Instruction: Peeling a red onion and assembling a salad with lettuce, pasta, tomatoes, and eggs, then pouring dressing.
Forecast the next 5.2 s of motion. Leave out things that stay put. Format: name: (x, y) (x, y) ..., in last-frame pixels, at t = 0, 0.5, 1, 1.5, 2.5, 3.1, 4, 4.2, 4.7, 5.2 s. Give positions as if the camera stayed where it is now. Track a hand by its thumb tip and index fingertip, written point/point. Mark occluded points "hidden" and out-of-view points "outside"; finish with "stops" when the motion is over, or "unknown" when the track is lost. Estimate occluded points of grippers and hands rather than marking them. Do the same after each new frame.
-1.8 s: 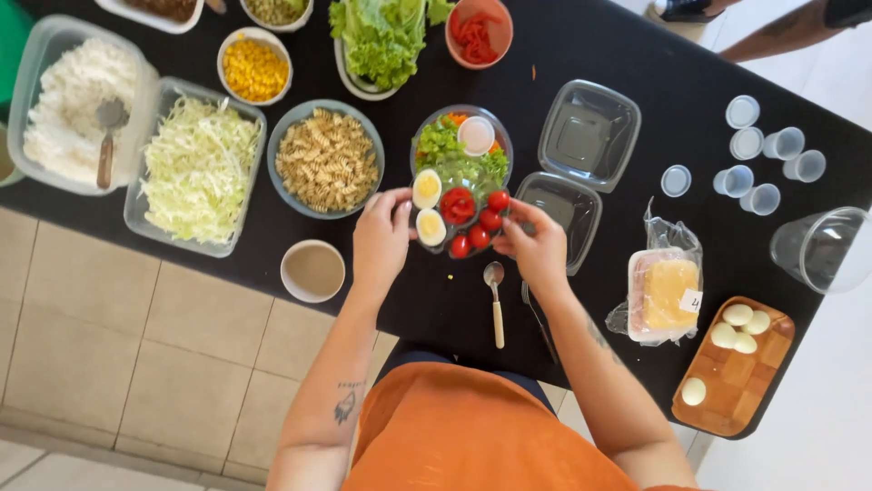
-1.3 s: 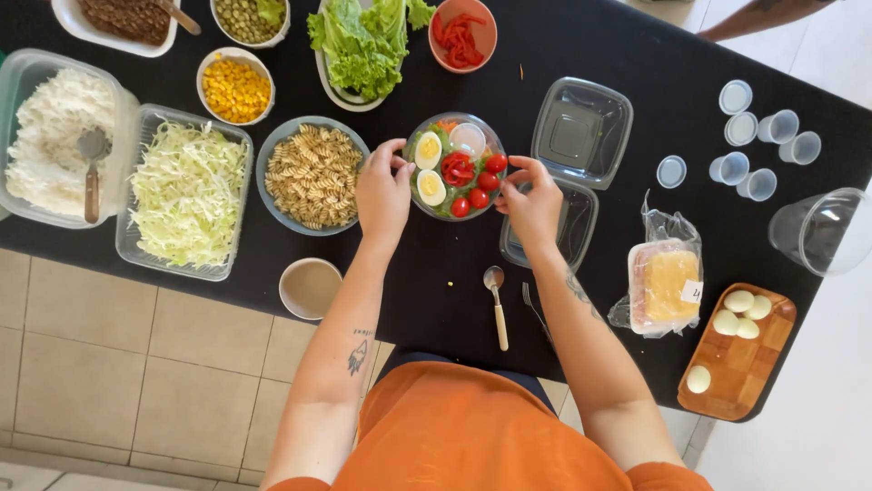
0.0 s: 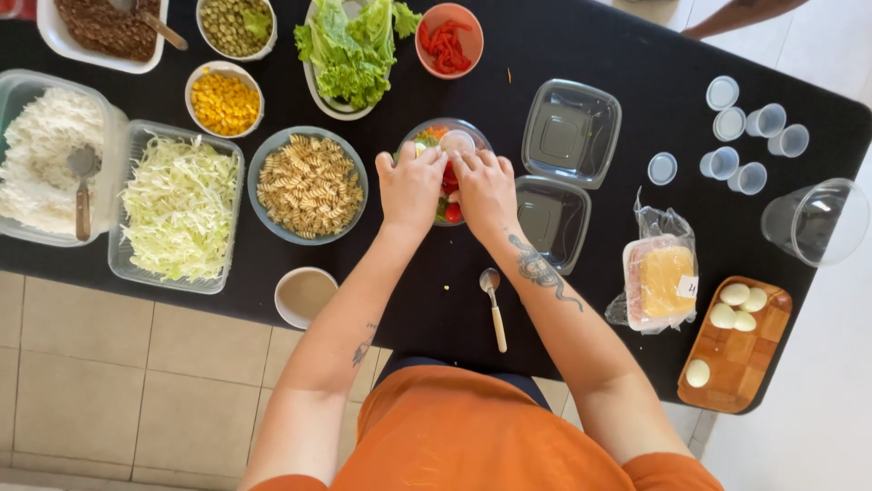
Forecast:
clear topping tray with egg halves and tomatoes: (448, 177) (448, 173) (447, 173) (448, 171) (401, 271) (407, 255) stops
small lidded cup of white dressing: (458, 145) (458, 145) (458, 145) (458, 145) (458, 145) (456, 140) (494, 119) (502, 125) (498, 136) (469, 146)
left hand: (431, 162)/(442, 158) (432, 183)/(434, 143) (402, 179)/(399, 159) (402, 179)/(397, 164) (362, 290)/(355, 273) (399, 195)/(400, 178) (453, 185)/(450, 140) (451, 224)/(459, 140) (449, 237)/(457, 145) (449, 231)/(445, 161)
right hand: (447, 197)/(454, 152) (472, 177)/(479, 142) (496, 185)/(494, 163) (501, 181)/(502, 162) (445, 271)/(443, 246) (467, 144)/(459, 135) (501, 93)/(505, 92) (519, 99)/(519, 98) (516, 114)/(518, 114) (485, 126)/(484, 127)

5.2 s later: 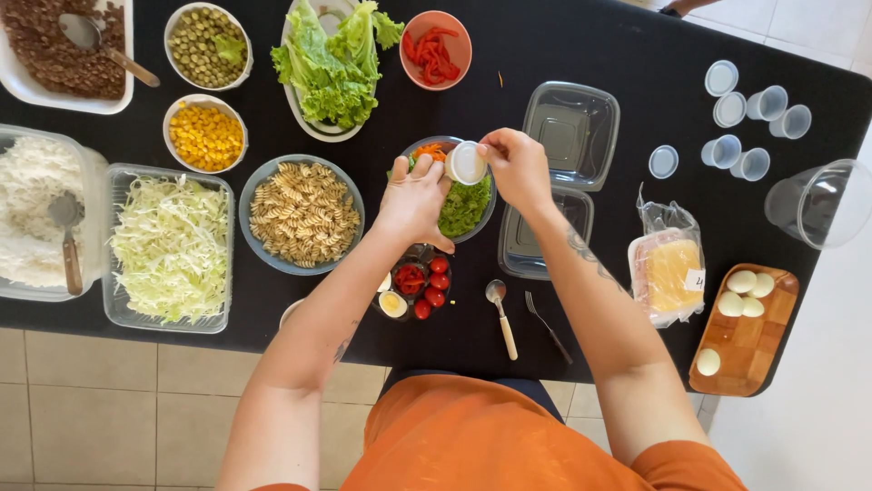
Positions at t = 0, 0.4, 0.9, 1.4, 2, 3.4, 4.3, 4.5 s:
small lidded cup of white dressing: (466, 162) (459, 161) (447, 161) stops
left hand: (454, 254)/(443, 182) (454, 258)/(437, 185) (456, 225)/(428, 181) (451, 202)/(438, 175) (451, 196)/(440, 167) (436, 170)/(432, 162) (417, 172)/(422, 165) (420, 170)/(414, 169)
right hand: (482, 146)/(482, 146) (476, 145)/(474, 147) (459, 151)/(457, 144) (452, 174)/(446, 159) (454, 178)/(445, 163) (457, 187)/(461, 184) (445, 194)/(446, 191) (447, 197)/(443, 196)

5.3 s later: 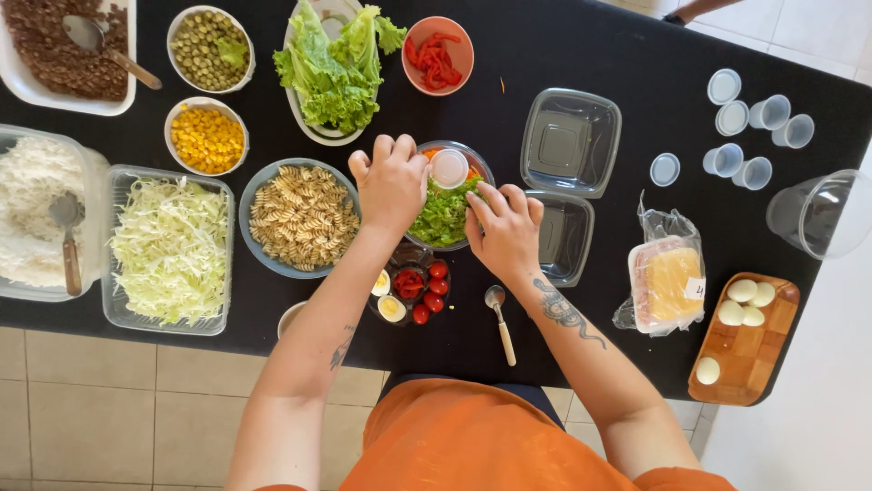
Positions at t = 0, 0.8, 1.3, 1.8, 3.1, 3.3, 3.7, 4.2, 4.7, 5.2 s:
clear topping tray with egg halves and tomatoes: (410, 284) (410, 284) (410, 284) (410, 284) (410, 284) (410, 284) (410, 284) (410, 284) (422, 298) (445, 193)
left hand: (423, 166)/(419, 167) (427, 190)/(417, 179) (425, 188)/(423, 167) (434, 183)/(433, 168) (419, 204)/(416, 187) (416, 201)/(420, 193) (420, 211)/(423, 205) (371, 324)/(349, 302) (375, 329)/(373, 309) (396, 204)/(396, 183)
right hand: (469, 206)/(468, 196) (460, 223)/(472, 200) (467, 200)/(471, 179) (464, 187)/(459, 170) (463, 212)/(443, 193) (444, 239)/(437, 223) (467, 230)/(461, 225) (452, 284)/(449, 270) (475, 297)/(465, 279) (501, 199)/(498, 181)

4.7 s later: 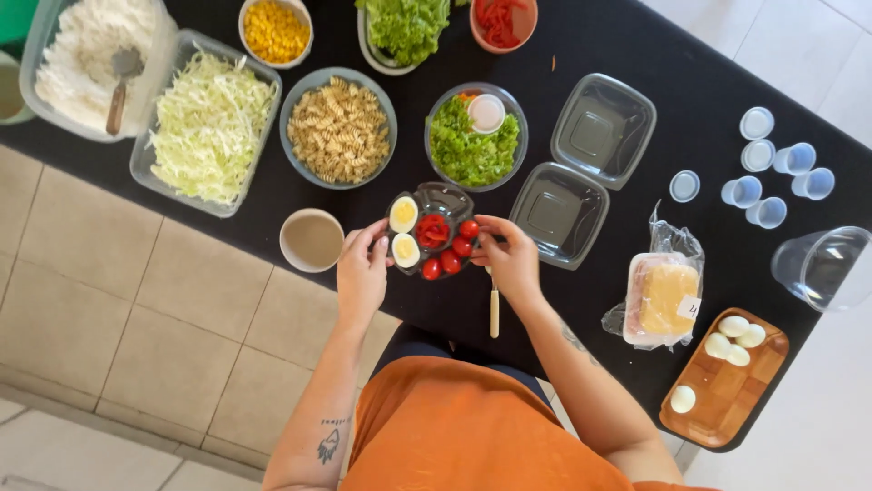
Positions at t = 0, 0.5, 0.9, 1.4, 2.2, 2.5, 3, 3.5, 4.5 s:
clear topping tray with egg halves and tomatoes: (432, 230) (480, 135) (481, 133) (476, 141) (479, 131) (479, 132) (479, 132) (479, 132) (497, 190)
left hand: (382, 238)/(385, 220) (434, 126)/(439, 107) (471, 144)/(485, 108) (463, 151)/(474, 119) (451, 170)/(463, 93) (447, 172)/(465, 100) (455, 182)/(484, 113) (460, 180)/(486, 112) outside
right hand: (484, 233)/(478, 215) (532, 147)/(533, 130) (489, 154)/(496, 113) (479, 166)/(488, 124) (496, 186)/(526, 121) (491, 187)/(526, 122) (484, 195)/(494, 122) (481, 192)/(494, 121) outside

